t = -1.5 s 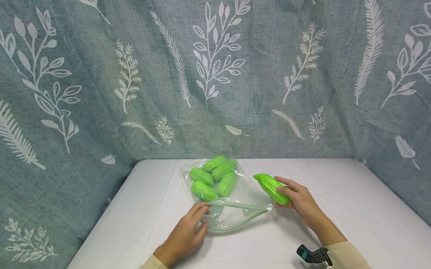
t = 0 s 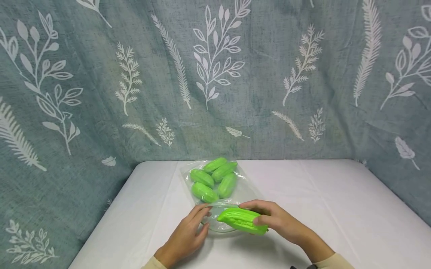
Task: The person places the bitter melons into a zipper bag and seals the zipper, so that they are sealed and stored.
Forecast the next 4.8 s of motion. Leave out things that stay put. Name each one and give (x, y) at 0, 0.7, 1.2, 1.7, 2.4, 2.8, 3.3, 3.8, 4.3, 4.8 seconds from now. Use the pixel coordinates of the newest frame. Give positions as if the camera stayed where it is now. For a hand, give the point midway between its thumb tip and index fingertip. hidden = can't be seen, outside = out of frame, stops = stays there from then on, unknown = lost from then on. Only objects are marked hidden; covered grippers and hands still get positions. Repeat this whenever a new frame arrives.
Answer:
green bitter melon: (243, 220) (234, 225) (233, 222) (235, 218) (237, 212) (234, 208) (235, 204) (234, 202) (232, 199) (231, 196)
right hand: (251, 210) (239, 216) (241, 216) (244, 211) (243, 206) (239, 204) (240, 202) (237, 206) (236, 199) (231, 197)

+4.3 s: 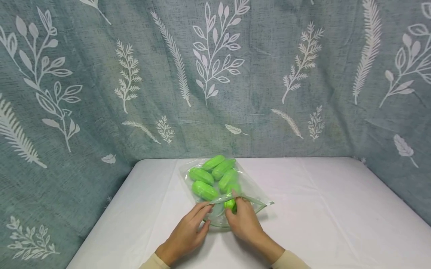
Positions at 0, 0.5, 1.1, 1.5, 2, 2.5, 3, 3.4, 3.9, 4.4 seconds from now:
green bitter melon: (232, 197) (230, 194) (227, 192) (226, 193) (226, 195) (226, 195) (226, 195) (226, 195) (226, 195) (222, 195)
right hand: (235, 196) (230, 195) (229, 193) (230, 194) (231, 207) (246, 204) (268, 193) (273, 195) (274, 201) (269, 203)

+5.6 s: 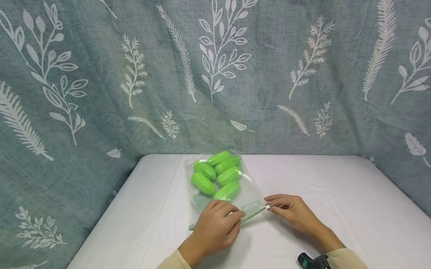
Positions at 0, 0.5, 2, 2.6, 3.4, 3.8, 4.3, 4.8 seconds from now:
left hand: (246, 214) (262, 206) (259, 209) (257, 210) (250, 211) (240, 212) (230, 213) (222, 213)
right hand: (271, 204) (269, 203) (268, 206) (259, 208) (262, 209) (263, 208) (264, 207) (266, 206)

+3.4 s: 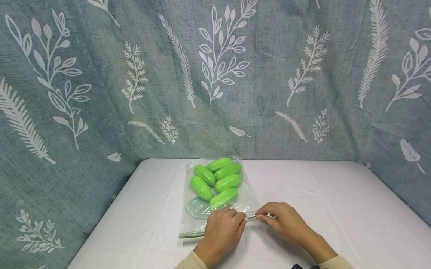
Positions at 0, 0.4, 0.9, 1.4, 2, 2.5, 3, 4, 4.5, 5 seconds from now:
left hand: (248, 216) (238, 217) (228, 217) (220, 218) (215, 218) (212, 219) (208, 218) (202, 217) stops
right hand: (260, 214) (261, 213) (262, 212) (264, 211) (266, 210) (266, 211) (268, 213) (270, 218) stops

